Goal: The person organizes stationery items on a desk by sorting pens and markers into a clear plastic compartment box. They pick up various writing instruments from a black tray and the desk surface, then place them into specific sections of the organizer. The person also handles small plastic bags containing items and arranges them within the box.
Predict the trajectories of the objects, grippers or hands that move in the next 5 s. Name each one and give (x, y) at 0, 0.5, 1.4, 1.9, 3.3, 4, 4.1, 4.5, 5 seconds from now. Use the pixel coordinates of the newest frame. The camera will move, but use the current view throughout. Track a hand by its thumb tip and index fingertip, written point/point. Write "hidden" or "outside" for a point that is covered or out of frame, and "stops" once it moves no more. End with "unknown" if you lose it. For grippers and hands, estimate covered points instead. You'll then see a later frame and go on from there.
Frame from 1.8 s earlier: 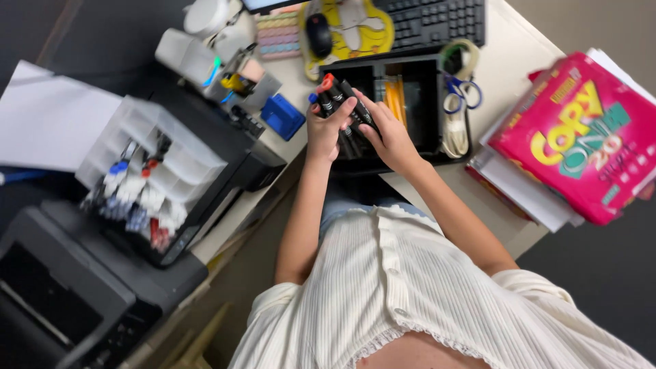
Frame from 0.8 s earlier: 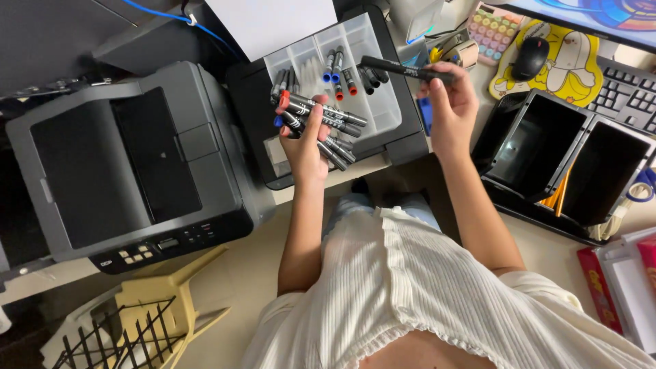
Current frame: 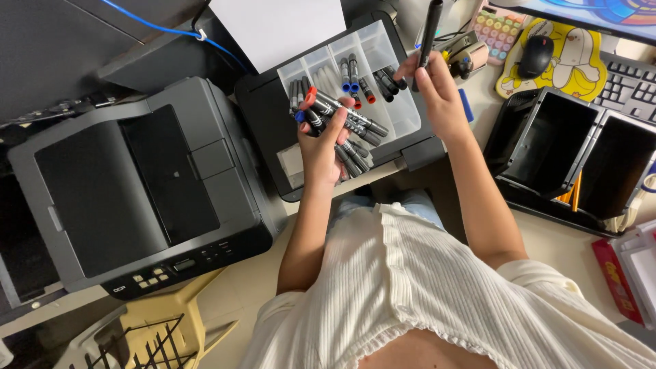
bunch of markers: (340, 127) (344, 125) (346, 121) (386, 157) (325, 143) (331, 141) (332, 138) (341, 131) (358, 136)
black marker: (428, 37) (401, 76) (391, 76) (391, 76) (391, 76) (391, 76) hidden hidden hidden
pair of red-capped markers: hidden hidden (356, 110) (404, 156) (366, 104) (382, 57) (378, 59) (376, 57) (382, 57)
blue-capped marker: (322, 135) (326, 135) (326, 127) (372, 164) (315, 139) (317, 138) (318, 135) (331, 131) (366, 123)
red-capped marker: hidden hidden (340, 119) (388, 162) (329, 143) (329, 137) (330, 134) (343, 126) (357, 132)
left hand: (341, 111)/(325, 97) (347, 110)/(334, 99) (364, 119)/(349, 101) (393, 163)/(385, 142) (342, 124)/(326, 119) (343, 122)/(329, 114) (343, 118)/(330, 110) (338, 111)/(330, 100) (379, 141)/(381, 132)
right hand: (414, 75)/(416, 61) (393, 86)/(392, 73) (371, 143)/(362, 106) (393, 166)/(384, 138) (363, 113)/(361, 98) (387, 71)/(386, 53) (382, 72)/(382, 56) (385, 90)/(383, 54) (369, 136)/(362, 114)

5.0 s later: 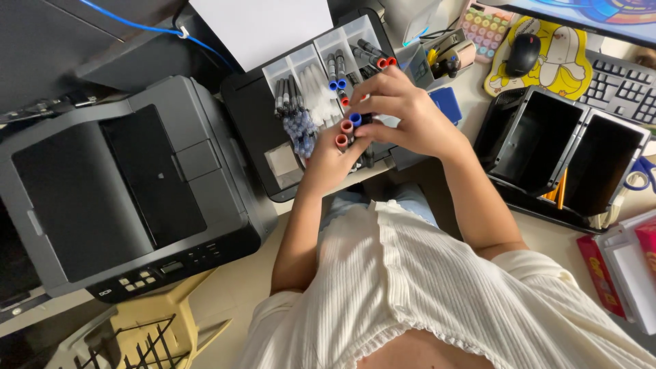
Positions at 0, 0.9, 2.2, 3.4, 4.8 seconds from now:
bunch of markers: (350, 133) (342, 145) (334, 136) (335, 127) (332, 132)
blue-capped marker: (358, 120) (345, 58) (343, 61) (350, 64) (350, 64)
black marker: hidden (349, 143) (339, 132) (345, 116) (380, 76)
red-capped marker: (348, 129) (339, 143) (329, 135) (333, 127) (332, 126)
left hand: (371, 139)/(373, 129) (349, 125)/(347, 121) (330, 109)/(334, 106) (346, 107)/(339, 72) (343, 106)/(353, 100)
right hand: (361, 133)/(354, 111) (354, 71)/(344, 54) (343, 77)/(346, 68) (364, 107)/(352, 83) (379, 89)/(383, 72)

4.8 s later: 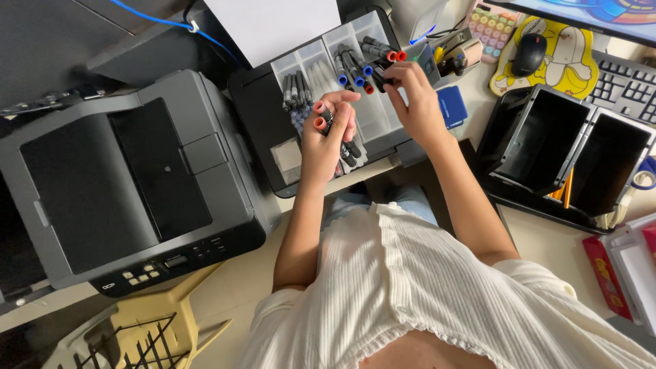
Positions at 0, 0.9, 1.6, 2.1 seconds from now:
bunch of markers: (336, 131) (335, 123) (315, 122) (343, 127)
red-capped marker: (336, 125) (417, 52) (376, 52) (379, 52)
left hand: (347, 105)/(357, 100) (334, 90)/(339, 70) (332, 93)/(332, 94) (370, 111)/(355, 111)
right hand: (382, 89)/(386, 72) (398, 74)/(401, 55) (372, 62)/(372, 38) (381, 75)/(387, 29)

